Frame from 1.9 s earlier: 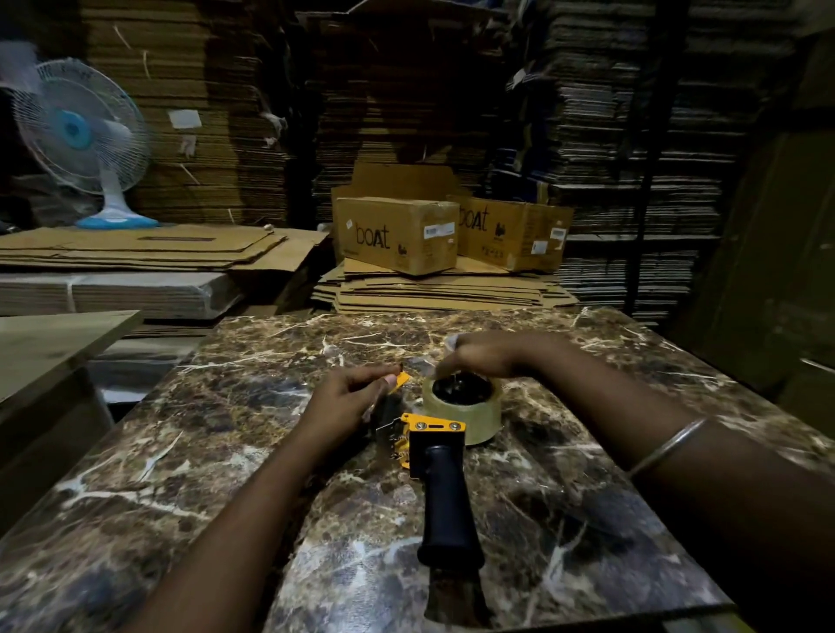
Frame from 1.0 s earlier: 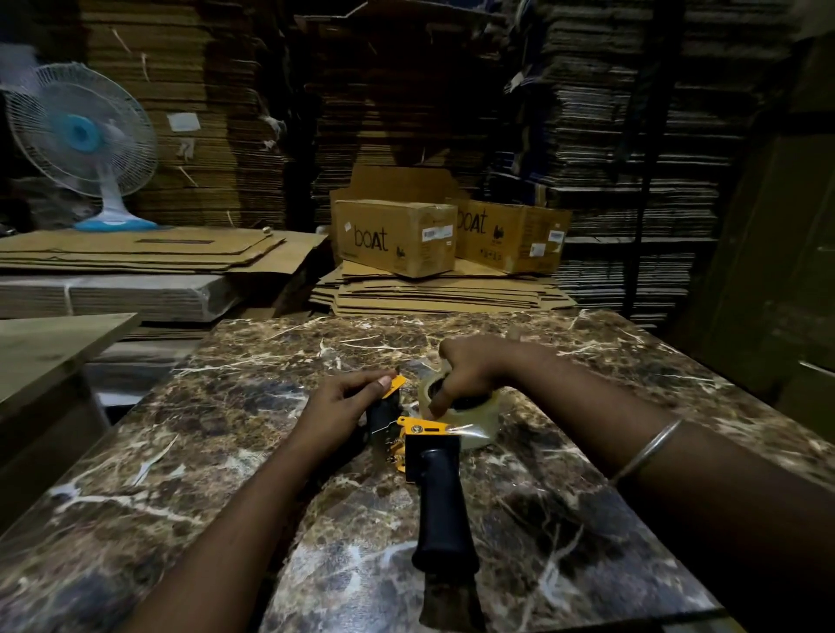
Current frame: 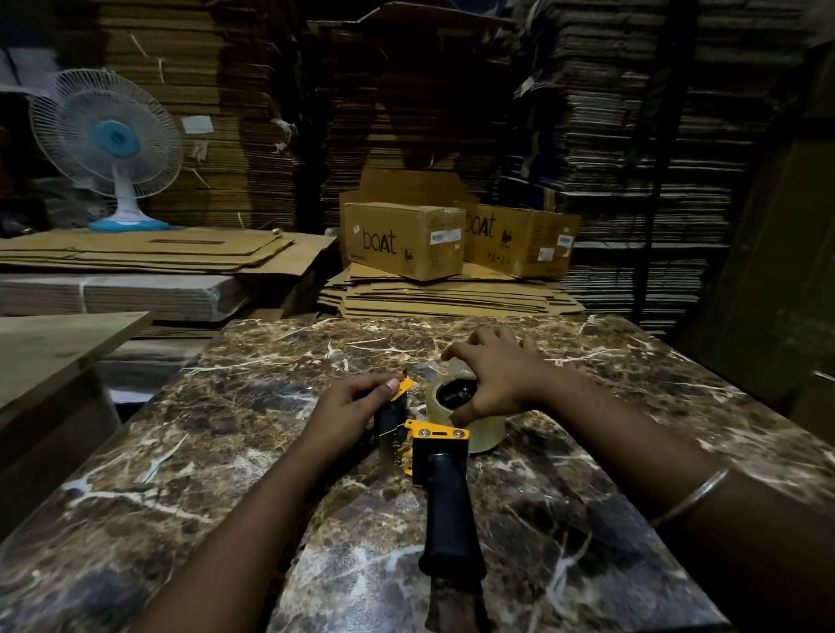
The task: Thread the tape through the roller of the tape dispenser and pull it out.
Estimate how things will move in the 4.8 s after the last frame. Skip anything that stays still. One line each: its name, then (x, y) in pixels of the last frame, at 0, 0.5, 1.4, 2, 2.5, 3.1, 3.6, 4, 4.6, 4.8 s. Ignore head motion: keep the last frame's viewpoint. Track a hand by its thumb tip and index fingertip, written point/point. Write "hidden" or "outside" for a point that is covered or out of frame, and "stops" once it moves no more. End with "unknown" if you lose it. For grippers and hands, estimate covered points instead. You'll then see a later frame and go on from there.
roll of clear packing tape: (467, 411) (465, 410) (464, 414) (465, 416) (464, 416) (464, 398) (459, 380) (476, 328) (498, 302) (487, 285)
left hand: (394, 381)/(405, 375) (425, 373)/(428, 361) (453, 394)/(445, 401) (465, 396)/(444, 412) (456, 390)/(450, 402) (458, 392)/(438, 398) (457, 387)/(437, 383) (452, 280)/(452, 306) (486, 278)/(481, 274) (471, 254)/(459, 298)
right hand: (446, 420)/(444, 352) (472, 405)/(491, 387) (467, 395)/(482, 396) (475, 399)/(486, 395) (472, 396)/(484, 387) (469, 393)/(486, 387) (470, 372)/(494, 370) (493, 306)/(499, 319) (526, 290)/(517, 358) (547, 248)/(535, 307)

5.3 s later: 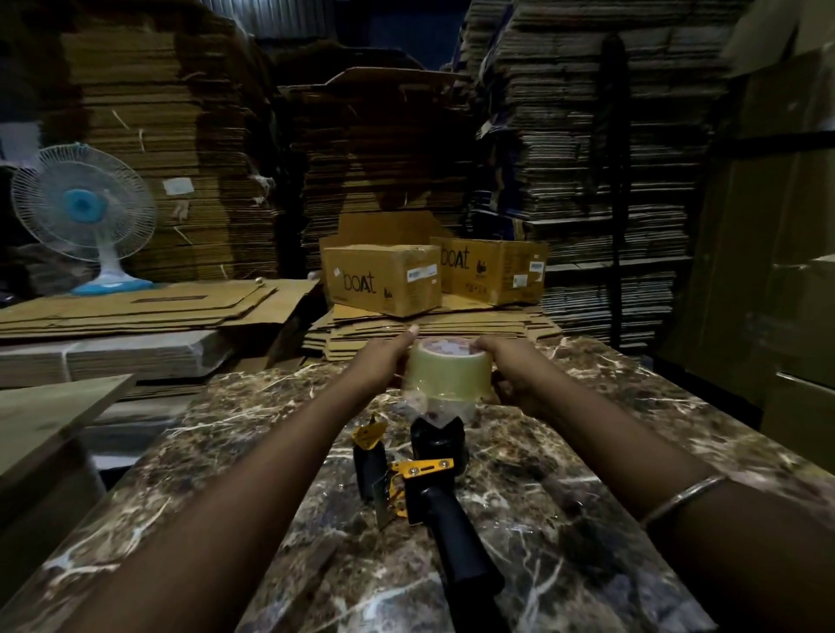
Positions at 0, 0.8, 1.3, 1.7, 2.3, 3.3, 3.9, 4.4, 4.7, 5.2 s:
yellow and black tape dispenser: (428, 482) (428, 482) (428, 482) (428, 482) (428, 482) (423, 482) (413, 478) (414, 478) (410, 477) (406, 481)
roll of clear packing tape: (449, 368) (431, 414) (428, 419) (429, 422) (436, 439) (426, 444) (403, 444) (396, 449) stops
left hand: (417, 328)/(427, 359) (409, 382)/(405, 403) (400, 394)/(401, 405) (396, 404)/(393, 408) (410, 420)/(392, 431) (389, 410)/(379, 417) (392, 424)/(386, 421) (387, 447)/(389, 439) (397, 442)/(394, 430) (387, 444)/(388, 440)
right hand: (473, 345)/(469, 357) (458, 381)/(457, 402) (452, 388)/(459, 407) (455, 389)/(456, 405) (466, 404)/(464, 424) (463, 401)/(464, 411) (435, 473)/(425, 467) (411, 438)/(405, 442) (397, 436)/(392, 433) (379, 443)/(372, 402)

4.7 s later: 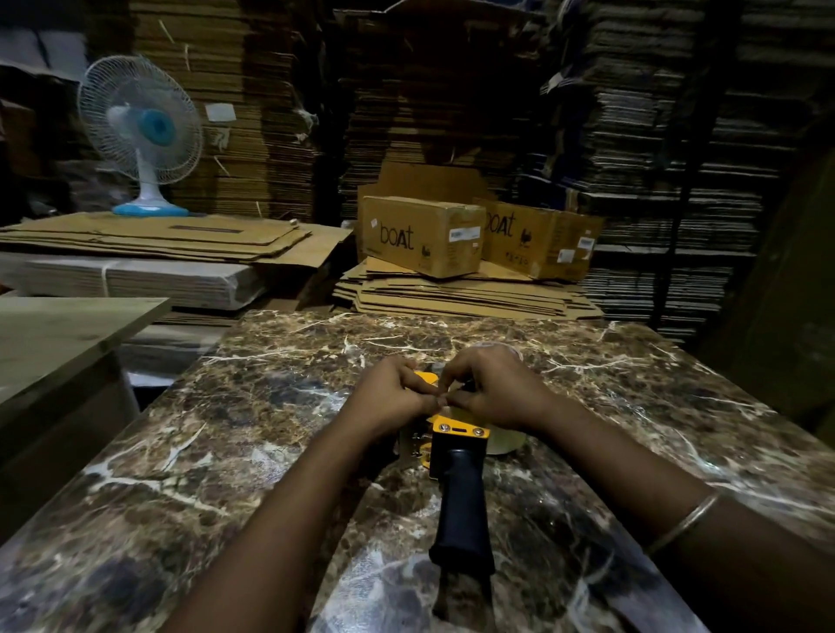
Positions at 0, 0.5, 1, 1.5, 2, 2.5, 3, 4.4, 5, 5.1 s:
yellow and black tape dispenser: (458, 442) (455, 445) (454, 448) (451, 447) (449, 454) (448, 453) (447, 453) (460, 465) stops
left hand: (443, 403)/(439, 390) (431, 405)/(433, 400) (398, 412)/(397, 411) (334, 426)/(333, 431) (312, 425)/(310, 426) (303, 441)/(307, 431) (375, 442)/(375, 387) (322, 414)/(326, 415) (346, 402)/(343, 396) (349, 404)/(345, 398)
right hand: (444, 398)/(439, 394) (430, 402)/(421, 359) (416, 435)/(433, 361) (414, 433)/(427, 362) (386, 422)/(388, 366) (368, 423)/(377, 423) (367, 420)/(379, 421) (391, 483)/(374, 406) (383, 455)/(366, 400) (382, 454)/(367, 400)

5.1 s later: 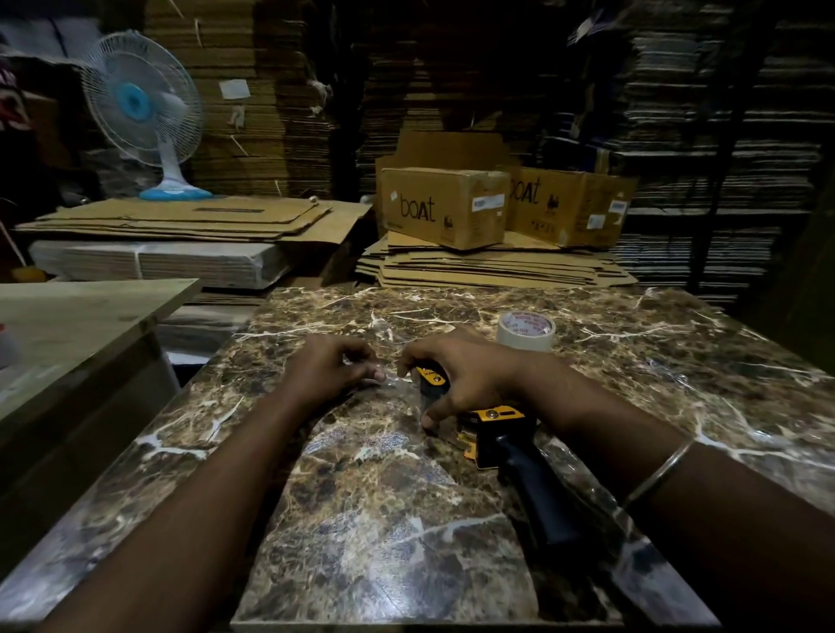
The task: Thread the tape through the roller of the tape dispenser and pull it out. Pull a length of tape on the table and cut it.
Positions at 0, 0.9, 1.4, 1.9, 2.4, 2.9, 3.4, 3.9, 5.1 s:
yellow and black tape dispenser: (500, 431) (494, 427) (491, 404) (496, 396) (490, 403) (491, 411) (462, 399) (371, 341) (339, 367)
roll of clear packing tape: (516, 365) (516, 365) (516, 365) (516, 365) (514, 376) (515, 378) (481, 358) (394, 311) (350, 340)
left hand: (380, 376)/(376, 370) (369, 356)/(340, 366) (391, 312)/(378, 381) (397, 363)/(369, 385) (390, 348)/(390, 359) (417, 335)/(372, 380) (385, 369)/(377, 375) (314, 336)/(310, 326) (291, 366)/(298, 363)
right hand: (416, 424)/(399, 371) (414, 378)/(411, 376) (405, 358)/(406, 366) (420, 360)/(407, 356) (534, 381)/(529, 373) (534, 394)/(467, 442) (510, 354)/(461, 451) (410, 296)/(383, 388) (355, 326)/(370, 409)

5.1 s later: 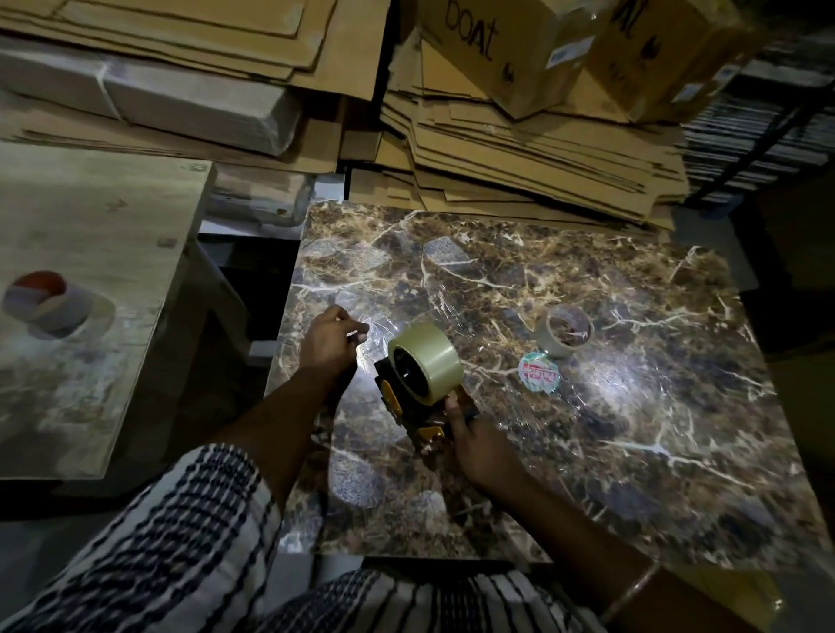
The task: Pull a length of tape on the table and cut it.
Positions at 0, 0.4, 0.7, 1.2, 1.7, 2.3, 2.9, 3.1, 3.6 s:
yellow and black tape dispenser: (428, 419) (432, 425) (426, 425) (435, 433) (416, 427) (533, 424) (594, 439) (626, 432) (625, 426)
roll of clear packing tape: (425, 363) (421, 374) (411, 382) (421, 386) (402, 387) (533, 364) (615, 389) (643, 384) (636, 383)
left hand: (358, 339)/(362, 333) (387, 371)/(379, 340) (393, 385)/(378, 333) (393, 385)/(378, 331) (389, 383)/(377, 330) (398, 385)/(378, 334) (398, 397)/(371, 369) (413, 414)/(380, 385) (473, 446)/(425, 420)
right hand: (446, 400)/(448, 447) (446, 409)/(443, 440) (432, 419)/(431, 443) (446, 413)/(441, 416) (446, 435)/(449, 421) (554, 393)/(532, 428) (617, 425)/(592, 448) (658, 423)/(635, 447) (666, 431)/(654, 445)

